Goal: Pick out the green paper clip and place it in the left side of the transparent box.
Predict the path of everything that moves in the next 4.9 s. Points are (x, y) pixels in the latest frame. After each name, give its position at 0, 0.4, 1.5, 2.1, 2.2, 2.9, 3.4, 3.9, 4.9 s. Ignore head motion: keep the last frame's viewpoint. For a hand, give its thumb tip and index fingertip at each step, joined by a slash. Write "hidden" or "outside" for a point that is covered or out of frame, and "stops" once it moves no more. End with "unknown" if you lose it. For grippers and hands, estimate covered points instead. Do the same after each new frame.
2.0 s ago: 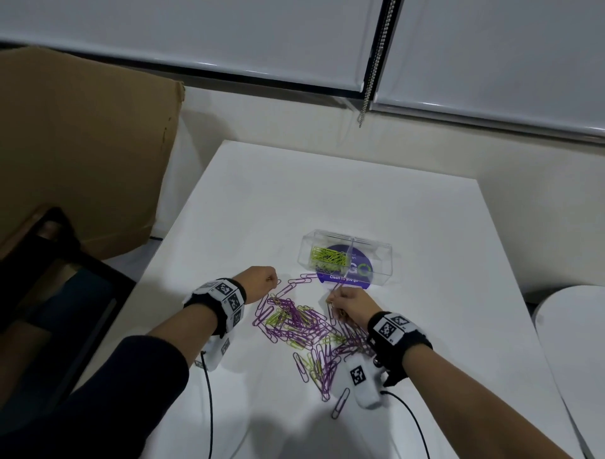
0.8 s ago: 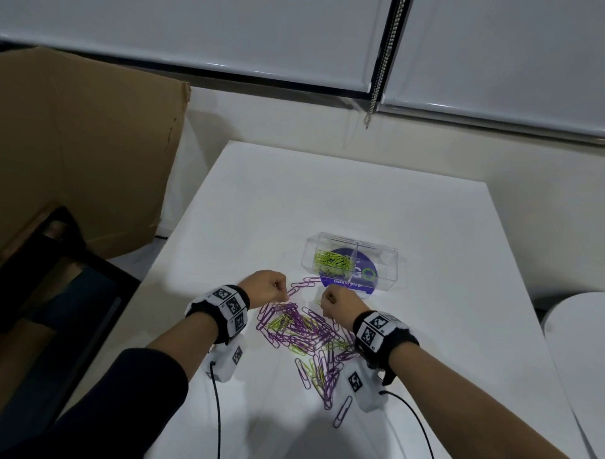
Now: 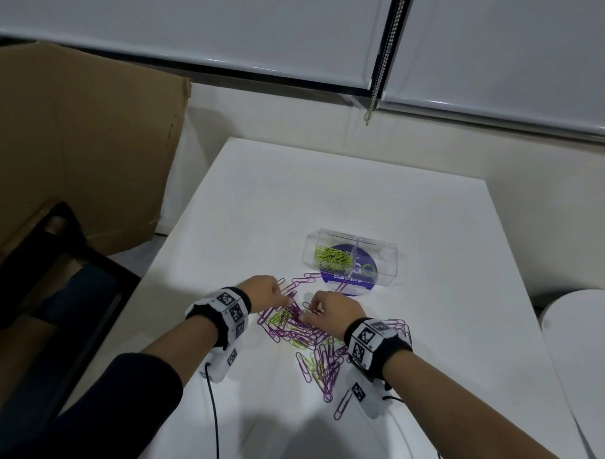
small bunch of green paper clips: hidden hidden hidden (273, 292) (273, 293) (273, 299) (276, 307) (275, 311) (282, 305)
left hand: (292, 298)/(275, 300) (286, 307)/(277, 307) (285, 307)/(279, 303) (276, 299)/(282, 297) (275, 292)/(285, 299) (280, 304)/(280, 310) (278, 319)/(283, 306) (279, 319)/(278, 313) (292, 310)/(286, 307)
right hand: (301, 310)/(314, 307) (310, 307)/(314, 306) (328, 310)/(336, 307) (330, 296)/(323, 294) (329, 297)/(316, 294) (313, 308)/(317, 316) (304, 312)/(318, 305) (312, 314)/(314, 314) (330, 293)/(336, 298)

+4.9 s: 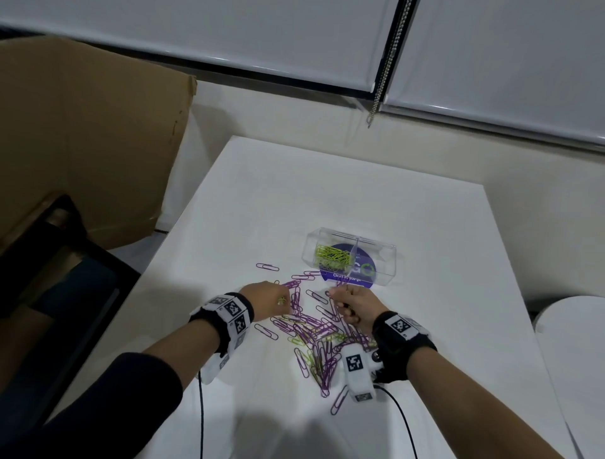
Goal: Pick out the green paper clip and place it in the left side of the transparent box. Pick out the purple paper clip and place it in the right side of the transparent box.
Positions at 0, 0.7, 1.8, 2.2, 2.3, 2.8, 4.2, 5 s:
small bunch of green paper clips: (282, 301) (282, 305) (290, 252) (337, 240) hidden hidden hidden hidden
left hand: (291, 307)/(285, 304) (288, 314)/(282, 304) (291, 251)/(296, 252) (331, 235)/(338, 239) (341, 242)/(345, 241) (367, 319)/(366, 310) (350, 307)/(354, 308) (348, 297)/(346, 303)
right hand: (329, 290)/(335, 296) (311, 309)/(319, 324) (337, 236)/(341, 241) (370, 245)/(365, 247) (381, 268)/(377, 269) (394, 328)/(398, 327) (398, 315)/(398, 318) (365, 319)/(367, 320)

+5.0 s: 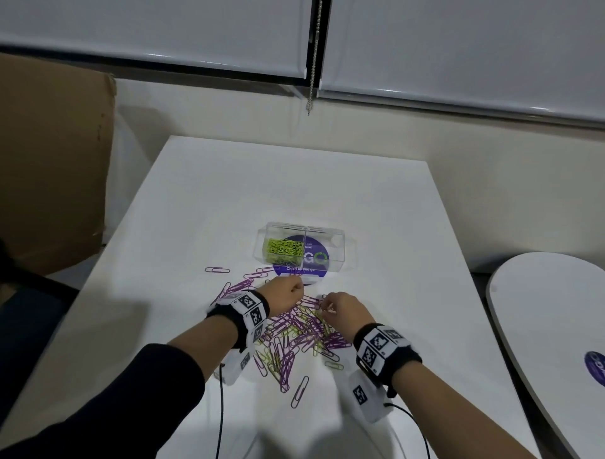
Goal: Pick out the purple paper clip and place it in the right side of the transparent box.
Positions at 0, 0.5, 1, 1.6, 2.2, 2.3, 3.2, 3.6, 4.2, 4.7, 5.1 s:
left hand: (301, 289)/(299, 295) (306, 303)/(303, 304) (276, 284)/(282, 285) (301, 304)/(302, 302) (296, 290)/(293, 296) (297, 294)/(297, 300) (293, 293)/(298, 294) (310, 326)/(296, 320) (296, 313)/(287, 308) (296, 318)/(292, 317) (285, 304)/(280, 310)
right hand: (320, 308)/(322, 308) (332, 303)/(333, 306) (329, 307)/(334, 312) (326, 309)/(328, 305) (345, 301)/(335, 298) (349, 306)/(338, 312) (345, 298)/(341, 296) (343, 311)/(343, 318) (330, 336)/(323, 319) (326, 329)/(325, 328) (327, 311)/(331, 313)

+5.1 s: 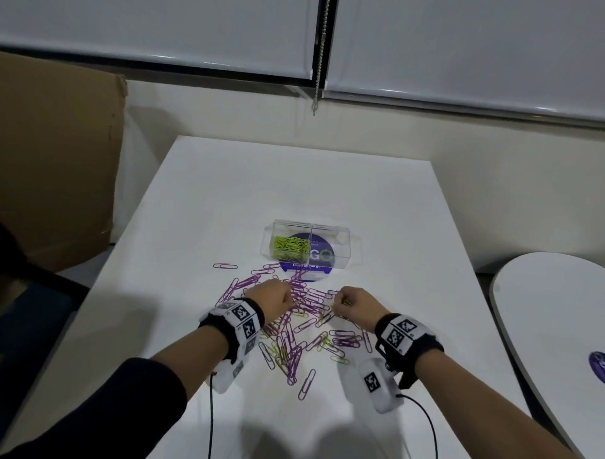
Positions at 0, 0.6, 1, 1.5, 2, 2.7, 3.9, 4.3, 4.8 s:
left hand: (292, 300)/(287, 305) (284, 301)/(291, 294) (290, 302)/(287, 301) (278, 292)/(275, 298) (271, 294)/(269, 299) (265, 284)/(272, 296) (294, 305)/(295, 304) (264, 283)/(270, 280) (292, 301)/(292, 299)
right hand: (333, 306)/(337, 308) (326, 301)/(333, 316) (338, 313)/(337, 319) (317, 314)/(321, 317) (325, 313)/(330, 308) (332, 315)/(332, 316) (304, 304)/(307, 297) (326, 302)/(323, 297) (308, 312)/(311, 310)

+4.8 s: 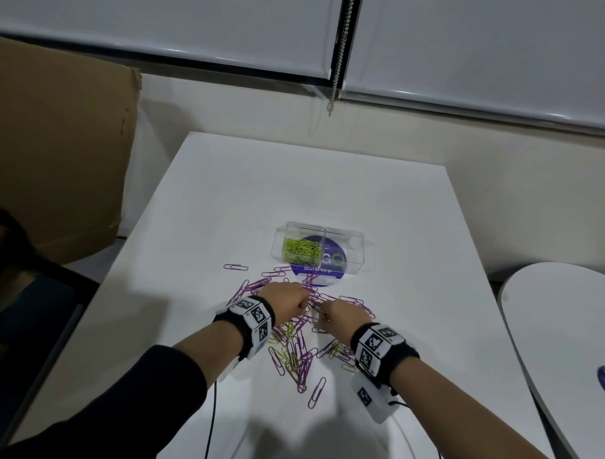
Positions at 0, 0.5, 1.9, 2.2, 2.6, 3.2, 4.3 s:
green paper clip: (350, 368) (350, 368) (350, 368) (350, 368) (350, 368) (350, 368) (378, 350)
left hand: (303, 306)/(303, 304) (284, 297)/(287, 299) (297, 323)/(291, 317) (301, 324)/(294, 318) (288, 302)/(281, 316) (283, 329)/(283, 336) (286, 339)/(286, 336)
right hand: (319, 318)/(322, 315) (335, 310)/(335, 318) (324, 349)/(343, 338) (332, 333)/(335, 336) (341, 316)/(346, 326) (359, 337)/(369, 350) (388, 337)/(382, 344)

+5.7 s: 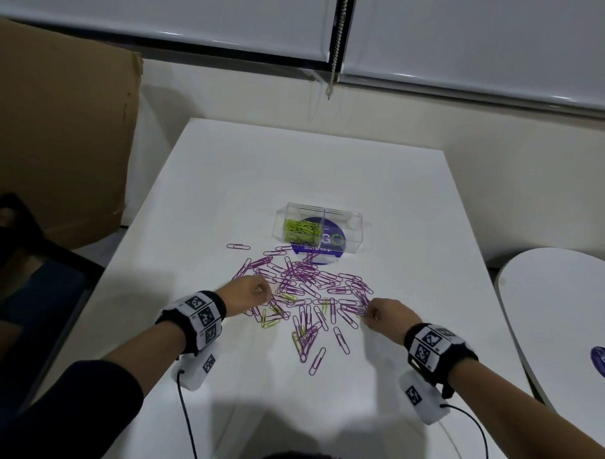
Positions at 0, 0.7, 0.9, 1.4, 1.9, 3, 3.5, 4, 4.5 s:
green paper clip: (270, 323) (270, 323) (270, 323) (270, 323) (275, 321) hidden hidden (266, 347) (271, 338)
left hand: (269, 293)/(271, 296) (272, 296)/(269, 299) (265, 286)/(260, 295) (253, 290)/(264, 296) (277, 318)/(269, 314) (270, 288)/(260, 304) (279, 287)/(272, 307) (296, 314)/(284, 323) (276, 340)/(272, 335)
right hand: (367, 317)/(371, 319) (349, 330)/(363, 329) (354, 327)/(357, 329) (338, 307)/(329, 312) (311, 315)/(310, 322) (304, 337)/(304, 327) (347, 294)/(342, 295) (323, 295)/(335, 298) (319, 294)/(320, 302)

